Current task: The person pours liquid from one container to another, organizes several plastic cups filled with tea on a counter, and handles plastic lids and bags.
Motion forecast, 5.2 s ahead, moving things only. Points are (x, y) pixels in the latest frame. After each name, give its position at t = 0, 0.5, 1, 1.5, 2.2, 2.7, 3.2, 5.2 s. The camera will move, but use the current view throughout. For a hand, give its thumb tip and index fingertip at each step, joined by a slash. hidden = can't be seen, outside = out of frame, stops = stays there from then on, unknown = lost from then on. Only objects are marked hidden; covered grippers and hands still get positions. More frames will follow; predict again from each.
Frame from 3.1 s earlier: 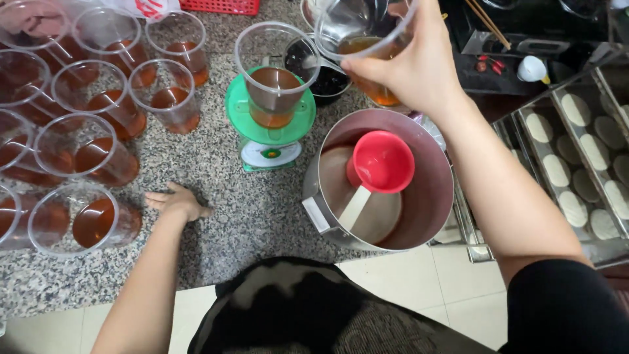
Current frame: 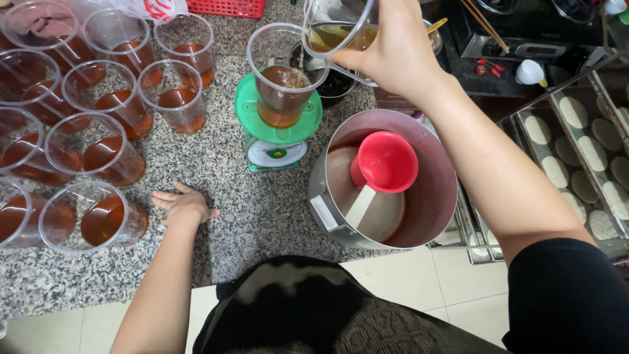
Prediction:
clear plastic cup of amber tea: (346, 31) (401, 83) (386, 148) (393, 142) outside (245, 3) (260, 15) (249, 30)
clear plastic cup of tea: (284, 79) (284, 79) (291, 71) (248, 60) (181, 182) (185, 177) (186, 169) (165, 203)
white plastic bag with red print: (155, 8) (155, 8) (155, 8) (155, 8) (155, 8) (155, 8) (155, 8) outside
left hand: (223, 211)/(172, 182) (225, 192)/(181, 161) (313, 95)/outside (262, 94)/outside (203, 205)/(163, 143) (211, 200)/(150, 152) (213, 194)/(149, 150) (94, 313)/(28, 325)
right hand: (340, 53)/outside (405, 84)/(448, 36) (392, 163)/(444, 115) (393, 158)/(451, 107) (322, 1)/outside (235, 7)/outside (249, 23)/outside outside

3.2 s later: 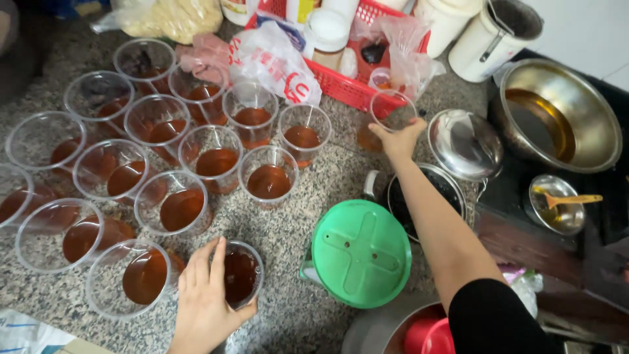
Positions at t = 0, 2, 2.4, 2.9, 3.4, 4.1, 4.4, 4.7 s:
clear plastic cup of amber tea: (385, 120) (369, 139) stops
clear plastic cup of tea: (238, 275) (203, 319) stops
white plastic bag with red print: (275, 64) outside hidden outside outside outside outside outside
left hand: (251, 299)/(218, 235) outside outside outside/(260, 343) outside outside outside outside
right hand: (371, 124)/(411, 115) outside unknown

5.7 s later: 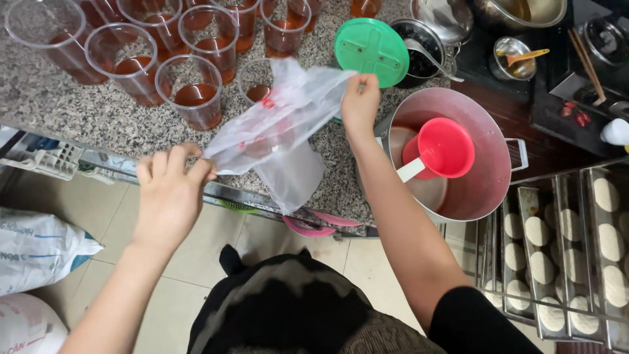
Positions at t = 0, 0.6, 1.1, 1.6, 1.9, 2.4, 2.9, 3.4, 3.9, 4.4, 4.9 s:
white plastic bag with red print: (280, 130) (294, 152) (296, 159) (291, 164) (289, 161) (290, 158) (313, 142) (329, 137) (332, 126) (330, 121) (335, 111)
stack of clear plastic lids: hidden hidden hidden hidden (284, 179) (284, 179) (286, 171) (309, 160) (307, 156) (303, 159) (300, 177)
left hand: (209, 176)/(212, 170) (264, 170)/(252, 150) (250, 193)/(249, 174) (248, 184)/(258, 188) (222, 176)/(229, 175) (234, 187)/(207, 179) (294, 206)/(256, 141) (304, 199)/(282, 134) (308, 194)/(282, 134) (309, 191)/(279, 134) (240, 158)/(248, 141)
right hand: (356, 74)/(355, 80) (317, 165)/(330, 147) (323, 186)/(340, 144) (321, 189)/(338, 146) (331, 191)/(342, 151) (334, 197)/(340, 169) (281, 198)/(301, 155) (305, 183)/(316, 145) (309, 183)/(300, 160) (309, 181)/(303, 154) (335, 162)/(313, 152)

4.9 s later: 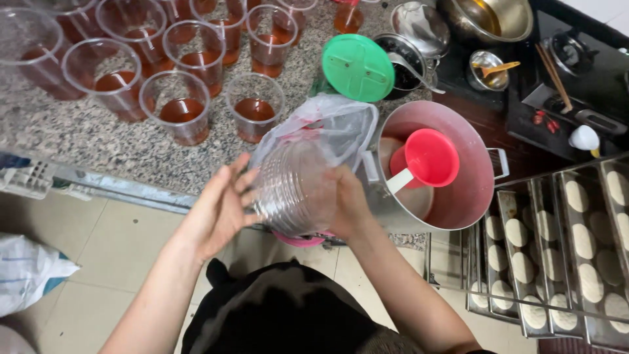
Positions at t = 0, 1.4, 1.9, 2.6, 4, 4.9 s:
stack of clear plastic lids: (295, 189) (246, 142) (285, 131) (368, 99) (358, 98) (289, 87)
clear plastic lid: hidden hidden hidden (266, 106) (267, 106) (268, 87)
left hand: (237, 172)/(242, 154) (217, 151)/(230, 150) (246, 135)/(254, 140) (223, 88)/(230, 89) (296, 121)/(296, 96) (233, 91)/(244, 98)
right hand: (329, 173)/(307, 164) (240, 183)/(259, 112) (281, 153)/(283, 115) (388, 114)/(389, 100) (379, 111)/(384, 96) (301, 109)/(318, 81)

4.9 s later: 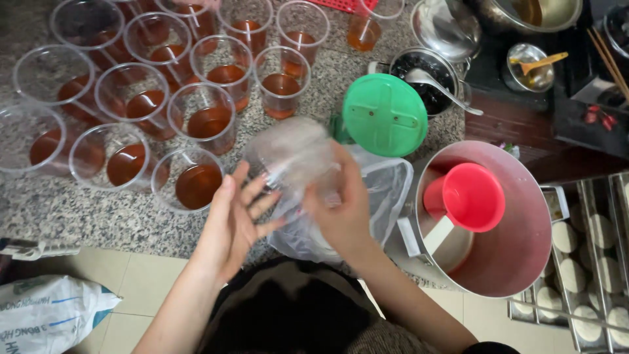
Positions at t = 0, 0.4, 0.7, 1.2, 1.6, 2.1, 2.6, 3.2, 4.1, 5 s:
stack of clear plastic lids: (292, 162) (227, 192) (228, 195) (227, 194) (202, 200) (162, 223) (182, 210) (187, 208) (176, 192) (165, 206)
clear plastic lid: hidden hidden hidden hidden (281, 66) (282, 75) (282, 80) (282, 84) (274, 100) (274, 100)
left hand: (228, 179)/(244, 165) (206, 196)/(235, 178) (232, 219)/(224, 173) (234, 213)/(219, 174) (161, 214)/(183, 196) (118, 240)/(145, 219) (141, 224)/(166, 207) (145, 225)/(169, 206) (174, 200)/(162, 178) (118, 225)/(147, 201)
right hand: (307, 191)/(325, 150) (245, 249)/(245, 191) (251, 251)/(265, 151) (255, 233)/(265, 138) (281, 95)/(285, 27) (278, 106)/(263, 53) (281, 116)/(263, 61) (257, 90)/(260, 67) (204, 244)/(155, 148) (305, 52)/outside

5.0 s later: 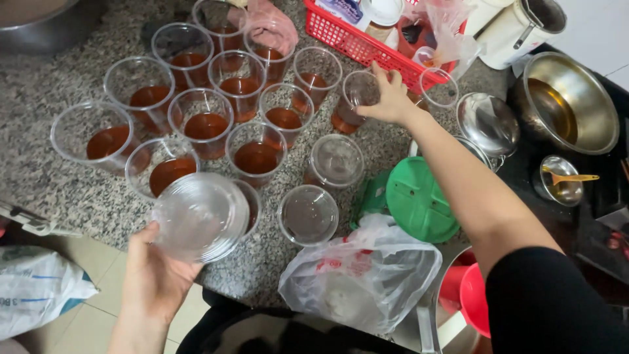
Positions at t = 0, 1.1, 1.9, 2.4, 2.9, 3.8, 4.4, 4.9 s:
stack of clear plastic lids: (200, 217) (204, 210) (208, 210) (176, 238) (170, 239) (161, 264) (174, 271) (175, 271)
clear plastic lid: (365, 91) (365, 91) (343, 117) stops
clear plastic lid: hidden hidden hidden hidden hidden hidden (195, 238) (182, 216)
left hand: (155, 224)/(184, 208) (161, 214)/(189, 202) (179, 219)/(188, 191) (193, 258)/(183, 221) (144, 253)/(165, 223) (149, 278)/(137, 239) (161, 280)/(124, 240) (164, 281)/(148, 244)
right hand: (358, 115)/(377, 60) (342, 93)/(353, 70) (225, 267)/(212, 164) (200, 283)/(179, 187) (196, 297)/(164, 201) (196, 312)/(172, 214) (183, 286)/(195, 198) (174, 258)/(190, 171)

